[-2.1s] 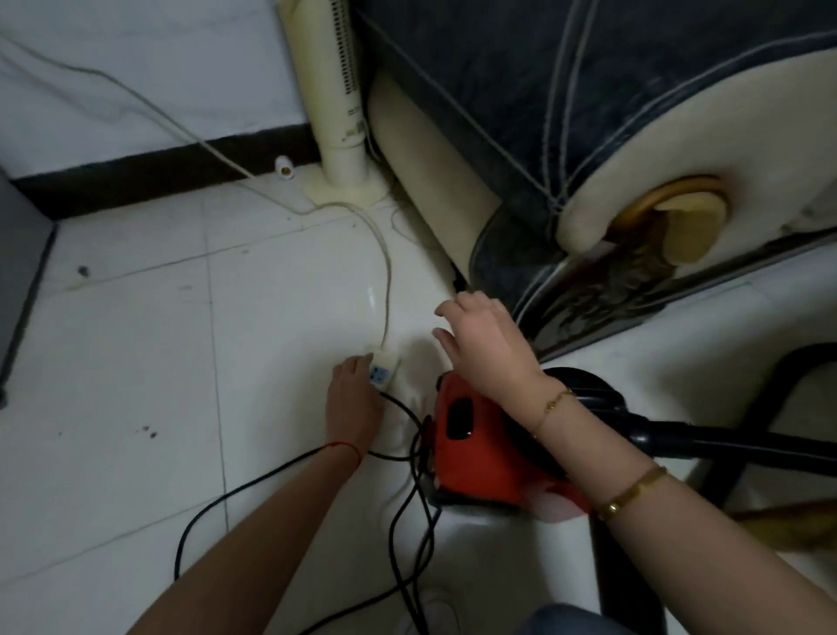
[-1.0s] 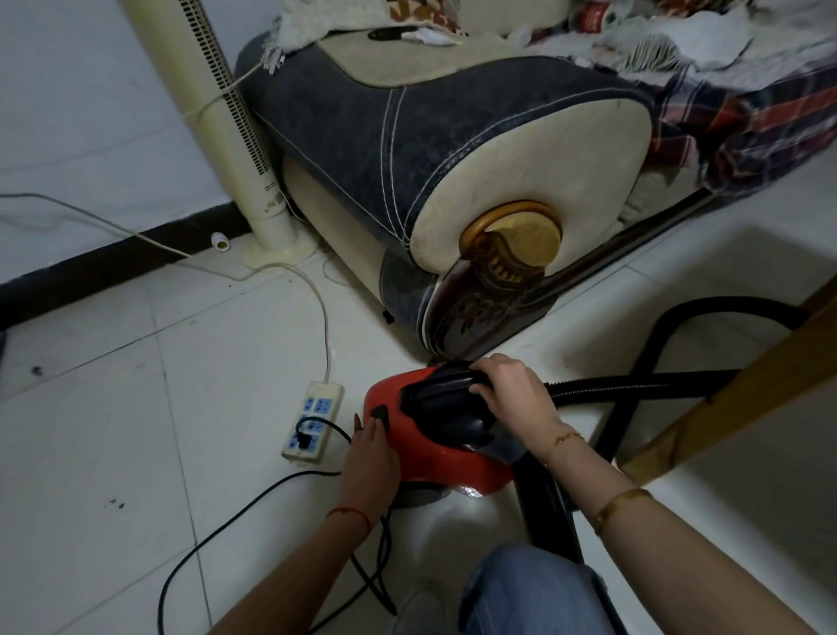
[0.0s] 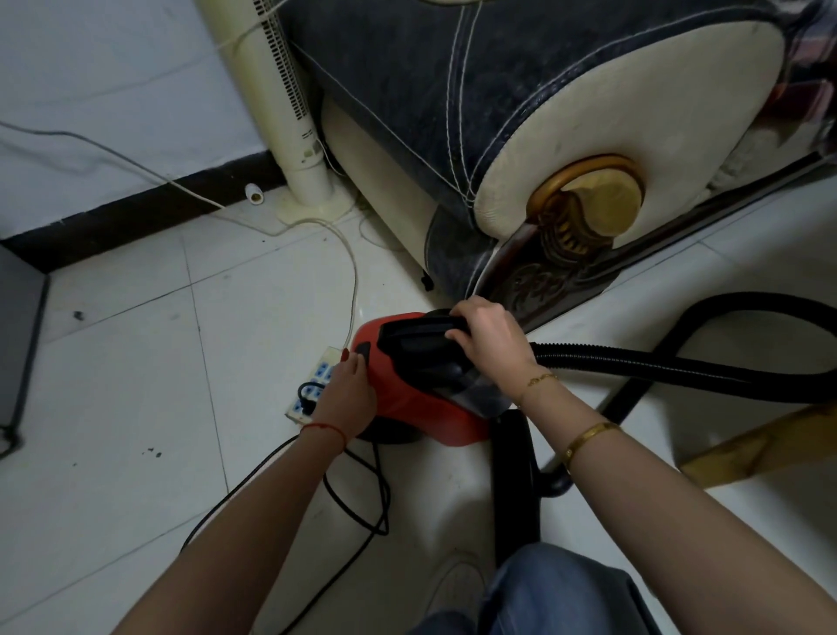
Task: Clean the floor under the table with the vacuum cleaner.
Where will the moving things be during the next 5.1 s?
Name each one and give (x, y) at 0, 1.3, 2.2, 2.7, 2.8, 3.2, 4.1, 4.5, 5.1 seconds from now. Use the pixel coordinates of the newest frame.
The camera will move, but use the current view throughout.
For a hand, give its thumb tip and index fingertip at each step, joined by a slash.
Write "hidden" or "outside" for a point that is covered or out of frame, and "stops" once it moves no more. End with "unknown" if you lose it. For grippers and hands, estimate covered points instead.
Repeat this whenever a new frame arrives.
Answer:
black vacuum hose with wand and floor nozzle: (654, 367) (654, 367) (664, 347) (741, 263) (761, 237) outside hidden hidden hidden
left hand: (362, 386)/(360, 357) (593, 359)/(586, 317) (651, 351)/(646, 325) (667, 307)/(647, 294) (693, 285)/(650, 296) (749, 231)/(716, 214) outside outside unknown
right hand: (449, 329)/(456, 315) (624, 457)/(636, 464) (591, 405)/(610, 417) (656, 317)/(672, 334) (665, 302)/(677, 317) (697, 253)/(717, 261) outside outside outside

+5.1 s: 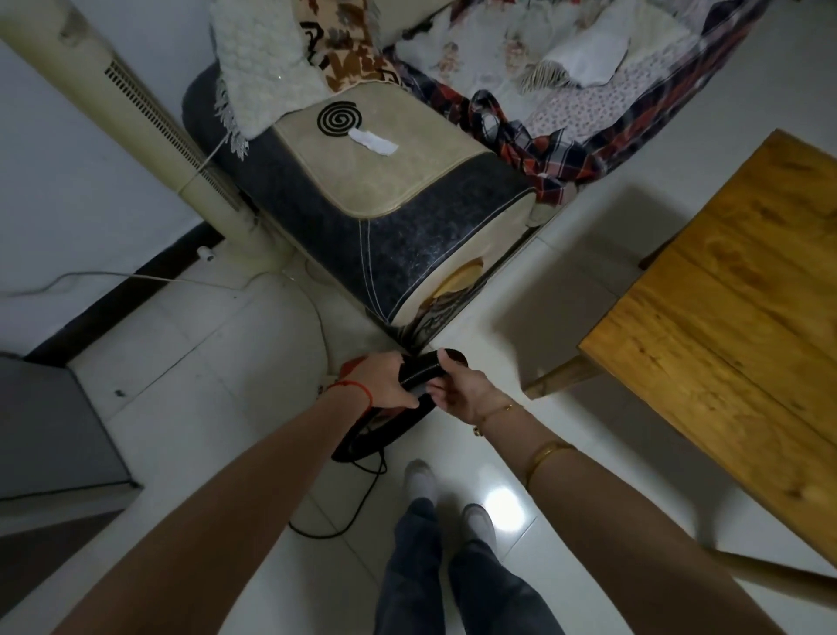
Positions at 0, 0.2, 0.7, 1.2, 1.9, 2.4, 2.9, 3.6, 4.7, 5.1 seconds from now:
black vacuum hose with wand and floor nozzle: (426, 367) (435, 390) (425, 452) (449, 575) (602, 625) (612, 565) (582, 517) (600, 490) (584, 478) (649, 479)
left hand: (420, 404)/(410, 377) (416, 410)/(406, 390) (395, 478)/(395, 462) (437, 586)/(430, 573) outside/(575, 619) (602, 580)/(585, 563) (572, 525)/(564, 517) (590, 494)/(583, 483) (564, 476)/(563, 466) (631, 478)/(633, 467)
right hand: (435, 354)/(430, 373) (455, 385)/(461, 385) (441, 449)/(438, 427) (467, 546)/(467, 521) (588, 590)/(583, 571) (600, 541)/(592, 525) (580, 484)/(575, 473) (599, 460)/(600, 458) (583, 450)/(586, 450) (645, 458)/(654, 455)

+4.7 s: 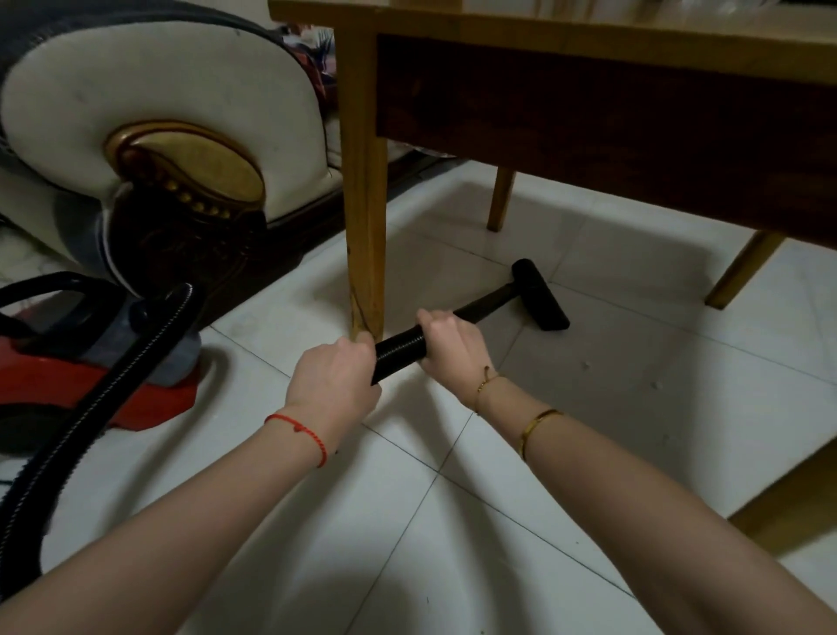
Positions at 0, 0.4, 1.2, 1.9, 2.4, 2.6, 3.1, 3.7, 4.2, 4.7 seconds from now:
black vacuum hose with wand and floor nozzle: (403, 350) (528, 339) (549, 343) (432, 351) (552, 319) (575, 312) (497, 325) (388, 361) (463, 314) (545, 297)
left hand: (371, 367)/(367, 348) (504, 351)/(500, 331) (526, 355)/(522, 336) (411, 366)/(405, 348) (524, 327)/(524, 309) (546, 319)/(546, 306) (478, 336)/(474, 321) (368, 370)/(362, 353) (441, 323)/(440, 306) (515, 300)/(518, 289)
right hand: (419, 344)/(422, 337) (529, 342)/(538, 331) (549, 349)/(550, 338) (443, 347)/(443, 337) (547, 325)/(553, 309) (567, 322)/(575, 304) (495, 333)/(497, 311) (386, 363)/(392, 342) (467, 317)/(467, 309) (542, 297)/(546, 293)

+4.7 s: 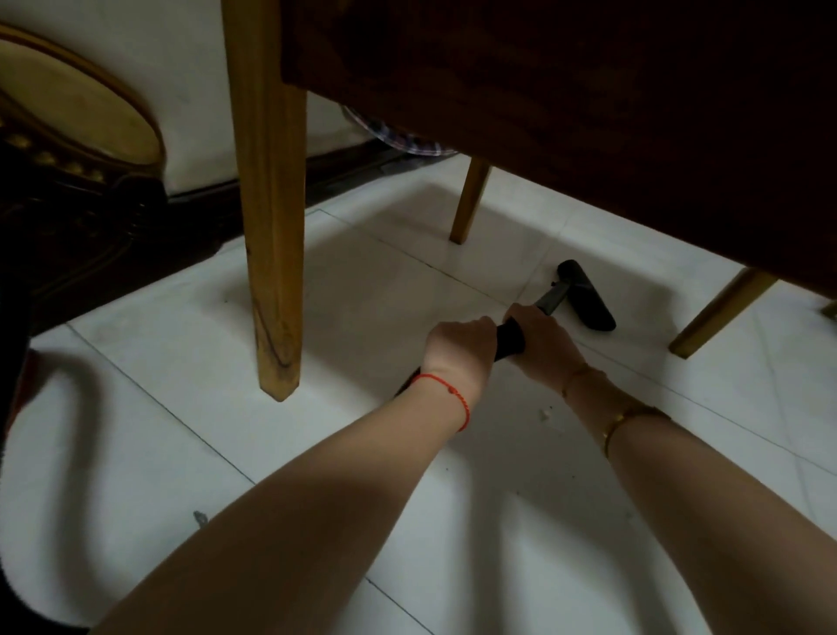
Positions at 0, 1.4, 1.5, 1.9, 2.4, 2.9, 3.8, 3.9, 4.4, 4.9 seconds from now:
black vacuum hose with wand and floor nozzle: (509, 339) (548, 425) (548, 429) (478, 419) (306, 454) (283, 454) (463, 357) (454, 369) (357, 422) (401, 416)
left hand: (472, 341)/(477, 326) (512, 429)/(524, 399) (514, 433)/(526, 404) (450, 438)/(452, 405) (259, 484)/(255, 449) (232, 493)/(227, 460) (431, 368)/(432, 350) (422, 382)/(424, 360) (325, 444)/(320, 408) (367, 433)/(365, 401)
right hand: (505, 337)/(511, 333) (549, 421)/(562, 406) (550, 424)/(562, 407) (480, 421)/(487, 403) (309, 446)/(321, 433) (285, 443)/(299, 426) (457, 356)/(465, 353) (451, 366)/(458, 364) (362, 419)/(374, 414) (412, 414)/(422, 410)

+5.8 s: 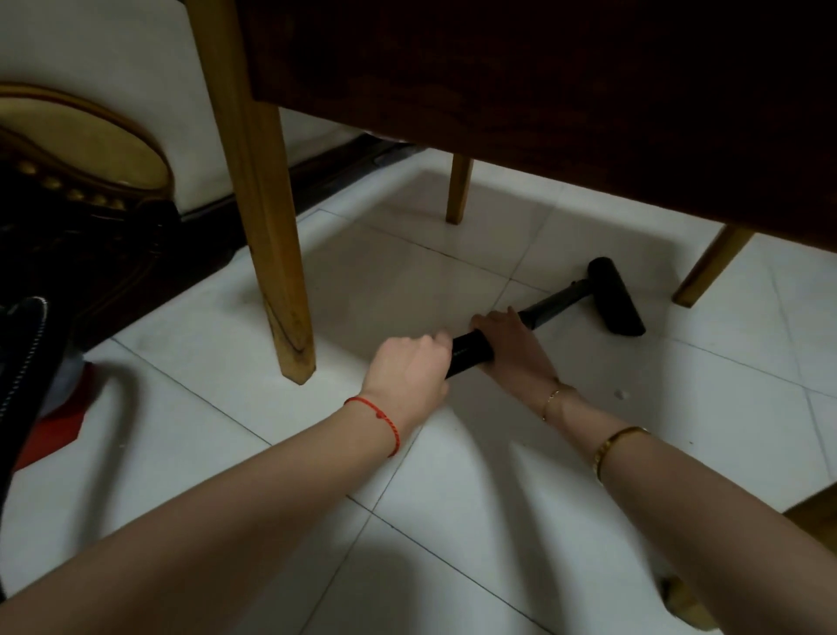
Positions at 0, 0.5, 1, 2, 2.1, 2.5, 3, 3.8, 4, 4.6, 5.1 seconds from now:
black vacuum hose with wand and floor nozzle: (468, 350) (453, 333) (466, 328) (289, 487) (303, 503) (382, 488) (295, 562) (392, 488) (464, 446) (534, 412) (379, 456)
left hand: (445, 361)/(442, 337) (421, 346)/(424, 324) (434, 338)/(436, 319) (237, 523)/(232, 483) (248, 542)/(242, 499) (334, 525)/(328, 483) (234, 612)/(224, 578) (348, 519)/(342, 491) (429, 466)/(431, 436) (502, 424)/(504, 397) (346, 476)/(345, 442)
right hand: (473, 349)/(475, 344) (453, 332)/(457, 328) (465, 326)/(466, 323) (312, 471)/(311, 469) (326, 482)/(325, 481) (395, 473)/(400, 469) (325, 530)/(332, 527) (405, 469)/(408, 465) (463, 438)/(472, 432) (535, 414)/(539, 402) (395, 440)/(397, 435)

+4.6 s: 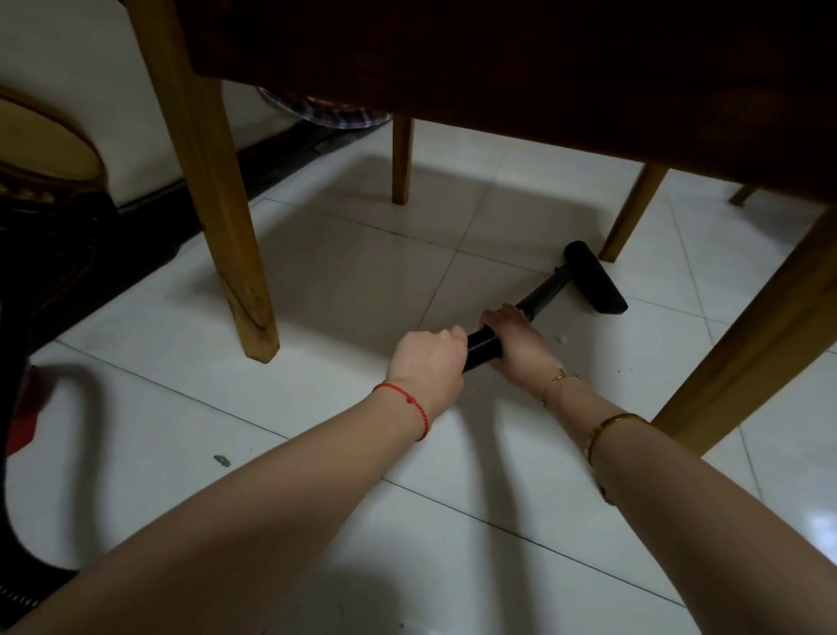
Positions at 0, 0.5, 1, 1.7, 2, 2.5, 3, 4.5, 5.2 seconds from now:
black vacuum hose with wand and floor nozzle: (483, 346) (349, 388) (279, 410) (492, 359) (496, 346) (397, 342) (277, 385) (416, 366) (177, 510)
left hand: (455, 355)/(455, 334) (322, 403)/(317, 376) (238, 435)/(231, 403) (464, 369)/(465, 345) (466, 359)/(467, 335) (373, 352)/(366, 334) (242, 410)/(233, 378) (385, 380)/(384, 362) (20, 598)/(26, 508)
right hand: (484, 351)/(487, 340) (363, 379)/(364, 371) (302, 399)/(302, 386) (495, 364)/(496, 354) (494, 355)/(499, 341) (402, 346)/(402, 336) (286, 386)/(286, 376) (417, 366)/(421, 359) (223, 521)/(208, 485)

